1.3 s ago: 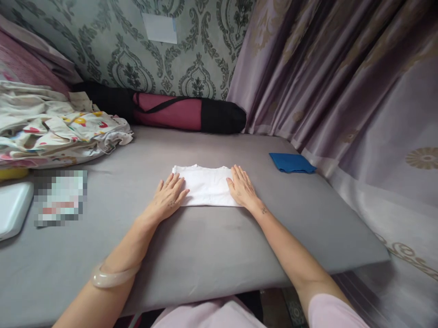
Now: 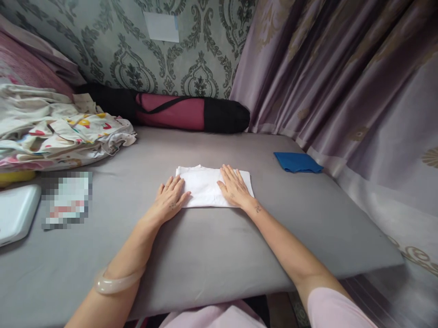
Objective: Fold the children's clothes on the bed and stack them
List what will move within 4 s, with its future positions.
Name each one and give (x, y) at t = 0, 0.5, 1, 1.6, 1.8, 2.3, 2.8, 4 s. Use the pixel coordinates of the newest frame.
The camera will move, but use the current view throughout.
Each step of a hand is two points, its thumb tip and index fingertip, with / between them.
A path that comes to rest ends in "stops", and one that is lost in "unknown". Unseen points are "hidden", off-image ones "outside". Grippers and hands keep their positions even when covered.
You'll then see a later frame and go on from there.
left hand: (188, 192)/(184, 181) (185, 190)/(183, 181) (178, 189)/(181, 181) (166, 185)/(170, 182) (163, 184)/(167, 180) (163, 183)/(164, 174) (179, 188)/(185, 181) (184, 171)/(187, 167)
right hand: (220, 182)/(223, 170) (207, 182)/(210, 171) (194, 181)/(197, 170) (177, 182)/(181, 170) (175, 182)/(180, 171) (169, 181)/(175, 170) (190, 175)/(196, 167) (241, 171)/(237, 171)

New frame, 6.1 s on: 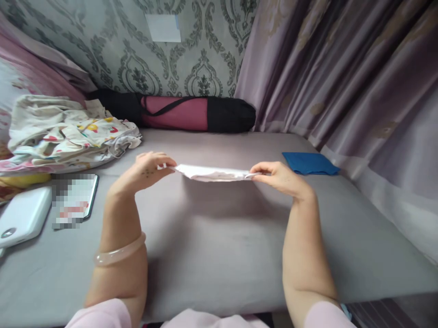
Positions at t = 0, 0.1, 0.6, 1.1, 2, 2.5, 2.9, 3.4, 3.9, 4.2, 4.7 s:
white folded child's shirt: (213, 173) (213, 182) (211, 194) stops
right hand: (252, 177)/(250, 177) (250, 185)/(248, 186) (247, 189)/(248, 193) (213, 185)/(213, 174) (230, 186)/(235, 176) (235, 183)/(240, 172) (232, 186)/(237, 176) (217, 190)/(219, 178) (203, 188)/(208, 176) (200, 187)/(205, 176) (188, 184)/(194, 175)

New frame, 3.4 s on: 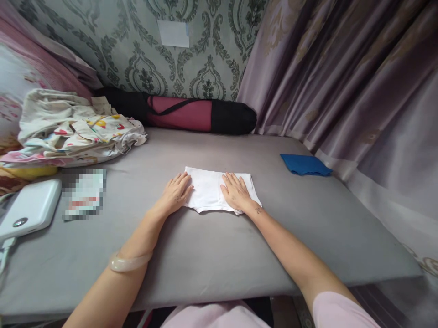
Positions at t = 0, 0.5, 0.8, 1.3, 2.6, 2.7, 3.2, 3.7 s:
left hand: (191, 187)/(191, 178) (189, 186)/(191, 177) (186, 183)/(189, 176) (176, 177)/(180, 174) (196, 180)/(200, 172) (204, 178)/(207, 169) (215, 183)/(212, 174) (208, 182)/(203, 173)
right hand: (222, 187)/(223, 176) (208, 184)/(213, 174) (206, 183)/(209, 174) (194, 181)/(199, 172) (220, 179)/(224, 168) (222, 179)/(224, 168) (219, 184)/(221, 174) (228, 184)/(231, 174)

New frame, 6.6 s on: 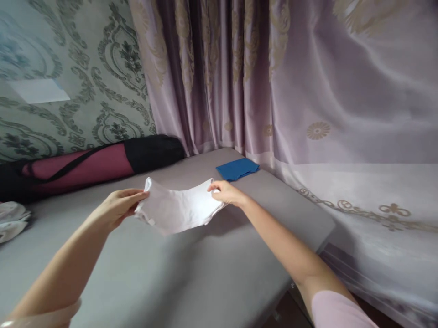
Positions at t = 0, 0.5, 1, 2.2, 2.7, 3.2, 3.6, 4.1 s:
white folded child's shirt: (179, 208) (234, 163) (235, 166) (227, 168) stops
right hand: (214, 197)/(207, 192) (256, 158)/(249, 153) (256, 160)/(251, 156) (231, 160)/(232, 158) (221, 171)/(220, 166) (218, 168)/(220, 163) (213, 177)/(214, 171) (150, 224)/(154, 212)

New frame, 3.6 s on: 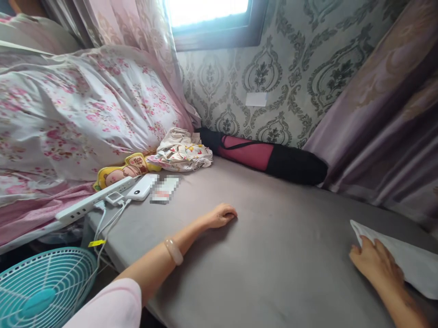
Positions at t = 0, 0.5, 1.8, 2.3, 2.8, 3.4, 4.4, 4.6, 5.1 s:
pale pink printed long-sleeve baby top: (175, 139) (175, 139) (176, 132) (183, 120) (217, 140) (267, 195) (289, 217) (292, 234) (275, 247)
left hand: (232, 217)/(238, 220) (232, 213)/(237, 216) (170, 115)/(174, 119) (173, 89)/(174, 81) (208, 105)/(216, 97) (262, 173)/(273, 159) (259, 190)/(255, 187) (263, 199)/(263, 198) (289, 222)/(287, 226)
right hand: (356, 244)/(358, 235) (262, 223)/(265, 216) (249, 224)/(252, 215) unknown

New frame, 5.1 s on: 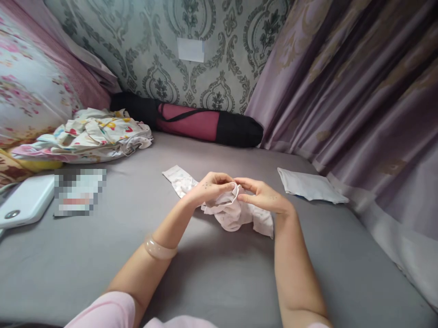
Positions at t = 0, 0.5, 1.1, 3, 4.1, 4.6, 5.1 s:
pale pink printed long-sleeve baby top: (229, 210) (238, 199) (250, 197) (228, 147) (227, 159) (221, 178) (219, 220)
left hand: (237, 186)/(237, 189) (232, 175)/(226, 183) (236, 191)/(232, 183) (205, 112)/(201, 118) (196, 108)/(198, 114) (159, 123)/(170, 118) (161, 141)/(163, 145)
right hand: (237, 197)/(230, 181) (252, 176)/(249, 177) (270, 166)/(267, 166) (255, 131)/(249, 136) (265, 127)/(262, 124) (282, 148)/(277, 134) (306, 169)/(292, 166)

